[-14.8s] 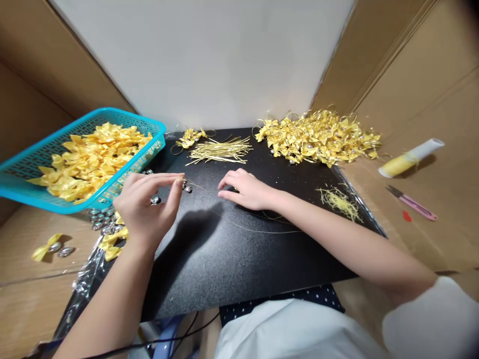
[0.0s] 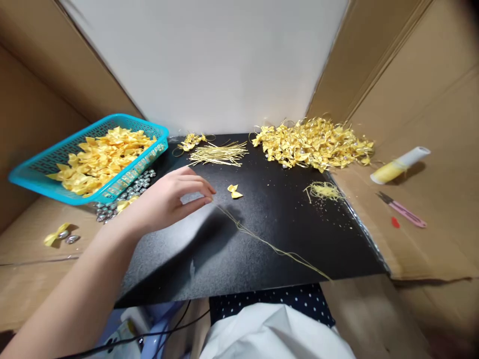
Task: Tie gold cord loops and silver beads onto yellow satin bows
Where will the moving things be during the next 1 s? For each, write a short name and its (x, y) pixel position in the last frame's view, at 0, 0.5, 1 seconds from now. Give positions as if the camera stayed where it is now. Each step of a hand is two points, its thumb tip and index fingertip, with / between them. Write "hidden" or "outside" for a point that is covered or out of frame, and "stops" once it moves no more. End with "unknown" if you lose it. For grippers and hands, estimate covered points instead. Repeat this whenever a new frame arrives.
long thin gold cord: (273, 247) (282, 252) (267, 209)
left hand: (210, 200)/(210, 205) (250, 208)/(245, 215) (222, 159)/(218, 162)

